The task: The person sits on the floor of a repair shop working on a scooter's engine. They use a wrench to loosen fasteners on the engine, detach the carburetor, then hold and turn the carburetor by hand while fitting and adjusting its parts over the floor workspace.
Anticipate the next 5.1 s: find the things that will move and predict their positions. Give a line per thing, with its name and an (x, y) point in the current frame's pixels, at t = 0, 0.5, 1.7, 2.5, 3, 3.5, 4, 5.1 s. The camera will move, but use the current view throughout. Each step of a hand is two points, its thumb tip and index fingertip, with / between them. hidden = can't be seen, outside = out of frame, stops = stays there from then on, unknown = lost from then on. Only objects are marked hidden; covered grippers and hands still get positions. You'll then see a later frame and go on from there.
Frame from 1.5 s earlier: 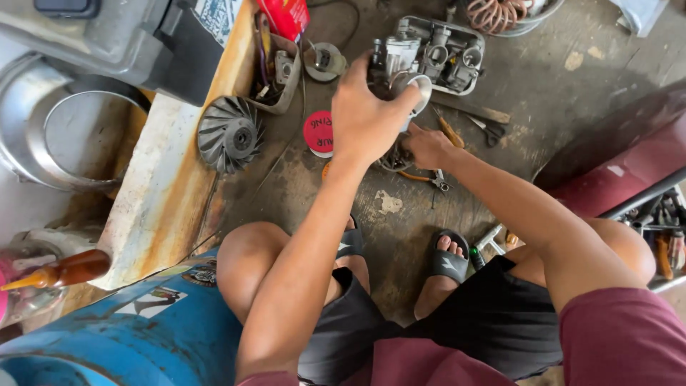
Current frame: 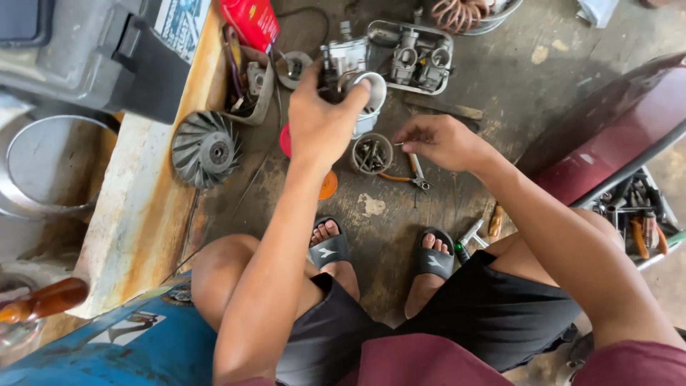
silver carburetor: (354, 80) (400, 114) (424, 116) (418, 117) (425, 131) (419, 131) (423, 120) (399, 123)
small silver screw: (399, 143) (458, 154) (464, 158) (461, 150) (476, 144) (494, 134) (493, 121) (475, 150)
left hand: (364, 88)/(330, 64) (405, 90)/(387, 82) (427, 112)/(414, 84) (412, 92)/(410, 89) (414, 84)/(431, 99) (392, 82)/(421, 101) (377, 69)/(416, 103) (351, 102)/(413, 106)
right hand: (410, 150)/(400, 141) (455, 169)/(463, 153) (468, 161)/(476, 158) (464, 158)/(474, 153) (476, 155)/(485, 145) (493, 145)/(502, 135) (498, 128)/(505, 126) (483, 140)/(482, 141)

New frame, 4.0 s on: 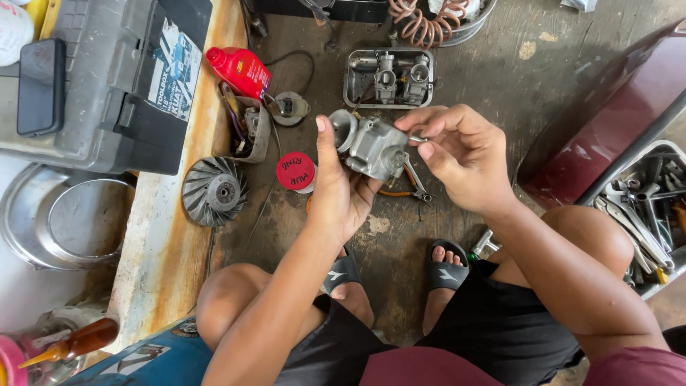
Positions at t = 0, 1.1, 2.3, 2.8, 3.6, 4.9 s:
silver carburetor: (370, 145) (357, 149) (312, 128) (300, 107) stops
small silver screw: (417, 138) (397, 166) hidden hidden hidden hidden
left hand: (312, 112)/(368, 129) (310, 139)/(369, 132) (277, 112)/(304, 104) (276, 93)/(292, 93) (278, 84)/(289, 90) (275, 91)/(288, 95)
right hand: (421, 144)/(429, 140) (402, 157)/(402, 158) (403, 150)/(392, 145) (384, 158)/(377, 155) (382, 179)/(379, 170) (385, 165)/(380, 174)

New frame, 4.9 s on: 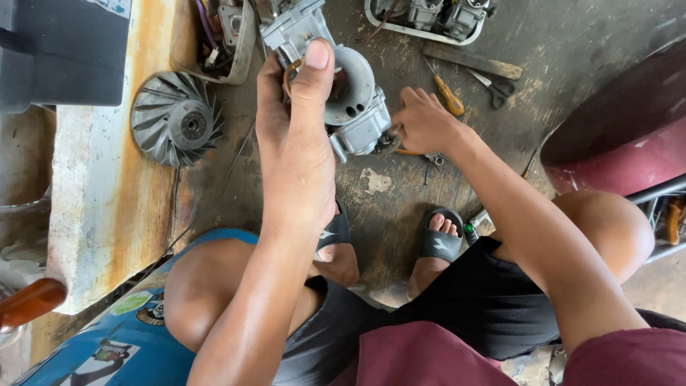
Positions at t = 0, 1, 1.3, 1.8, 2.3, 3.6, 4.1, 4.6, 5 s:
silver carburetor: (339, 80) (339, 82) (337, 84) (332, 82) (327, 82) (370, 104) (380, 111) (380, 106) (378, 95)
left hand: (313, 65)/(317, 41) (316, 64)/(312, 37) (310, 67)/(312, 42) (305, 68)/(306, 37) (301, 69)/(302, 39) (355, 83)/(357, 56) (375, 95)/(368, 64) (373, 91)/(358, 60) (396, 102)/(355, 54)
right hand: (402, 125)/(392, 133) (405, 124)/(392, 116) (399, 123)/(393, 122) (395, 123)/(400, 115) (389, 125)/(393, 113) (433, 153)/(429, 135) (429, 158)/(452, 130) (423, 160)/(455, 142) (416, 151)/(471, 148)

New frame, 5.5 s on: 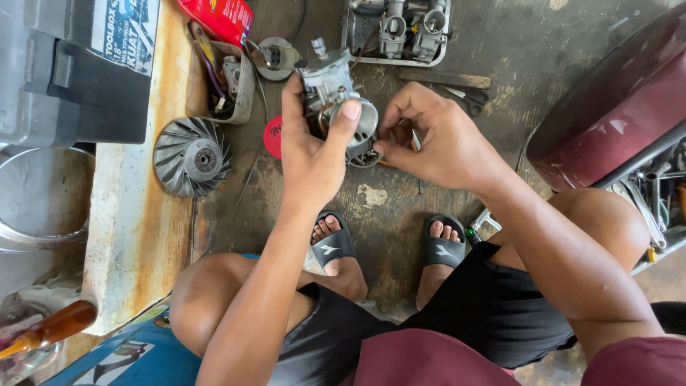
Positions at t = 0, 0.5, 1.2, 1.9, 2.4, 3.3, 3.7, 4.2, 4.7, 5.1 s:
silver carburetor: (337, 99) (380, 134) (395, 144) (394, 143) (386, 147) (385, 145) (378, 141) (365, 128) (371, 137) (383, 146)
small metal screw: (408, 122) (431, 109) (435, 121) (430, 112) (422, 113) (420, 111) (437, 86) (436, 89) (431, 93) (427, 104)
left hand: (351, 110)/(317, 72) (404, 172)/(378, 87) (401, 176)/(393, 99) (393, 160)/(390, 97) (374, 149)/(386, 111) (386, 154)/(382, 109) (390, 152)/(375, 94) (367, 130)/(347, 93) (369, 144)/(366, 98) (386, 166)/(382, 110)
right hand: (383, 150)/(388, 128) (446, 110)/(438, 97) (448, 116)/(441, 118) (444, 127)/(435, 108) (420, 151)/(426, 109) (424, 131)/(419, 109) (449, 71)/(441, 78) (453, 87)/(445, 77) (441, 91)/(432, 84) (442, 101)/(433, 97)

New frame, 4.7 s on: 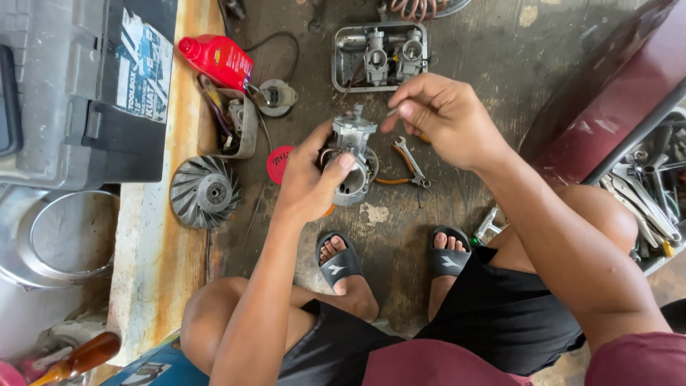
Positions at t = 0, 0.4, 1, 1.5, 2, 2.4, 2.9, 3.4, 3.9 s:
silver carburetor: (350, 155) (359, 161) (361, 160) (359, 156) (359, 155) (357, 164) (363, 183) (372, 184) (371, 191)
small metal screw: (392, 112) (389, 121) (394, 132) (392, 134) (386, 131) hidden hidden hidden hidden
left hand: (348, 161)/(343, 124) (362, 177)/(355, 132) (368, 178)/(354, 130) (373, 177)/(354, 125) (372, 177)/(350, 123) (348, 165)/(327, 105) (333, 161)/(358, 121) (350, 173)/(368, 129) (350, 182)/(369, 129)
right hand: (401, 109)/(392, 104) (401, 117)/(393, 114) (400, 119)/(393, 112) (396, 120)/(395, 110) (399, 109)/(391, 110) (395, 137)/(378, 121) (384, 145)/(376, 125) (390, 149)/(385, 127) (386, 148)/(382, 132)

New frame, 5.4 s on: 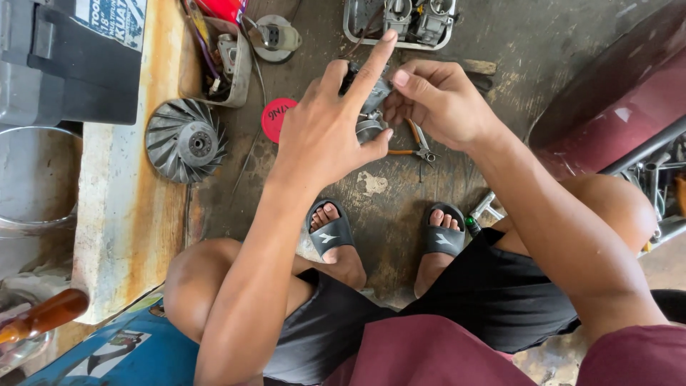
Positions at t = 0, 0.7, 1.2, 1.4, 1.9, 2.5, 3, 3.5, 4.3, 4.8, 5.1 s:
silver carburetor: (368, 102) (348, 77) (330, 75) (334, 77) (339, 77) (344, 73) (349, 75) (348, 77) (354, 81) (349, 82) (362, 87)
silver open-end wrench: (421, 139) (421, 139) (421, 139) (402, 119) hidden hidden (413, 119) (414, 120) (446, 132) (471, 131) (471, 126)
orange-handled pliers: (412, 151) (412, 151) (412, 151) (412, 151) (412, 151) (412, 151) (412, 151) (402, 150) (448, 153) (464, 152) (459, 153)
left hand: (379, 131)/(388, 40) (372, 100)/(324, 7) (361, 100)/(292, 11) (362, 98)/(295, 14) (371, 103)/(302, 15) (373, 95)/(313, 12) (373, 102)/(321, 10) (369, 103)/(328, 8) (375, 108)/(332, 9) (369, 105)/(331, 10) (381, 118)/(342, 13)
right hand: (403, 78)/(396, 90) (403, 121)/(403, 118) (385, 146)/(392, 137) (403, 126)/(400, 119) (366, 120)/(371, 81) (378, 121)/(376, 111) (419, 142)/(426, 135) (419, 145)/(428, 135) (459, 154)/(460, 151) (482, 151)/(490, 146) (481, 135)/(487, 126)

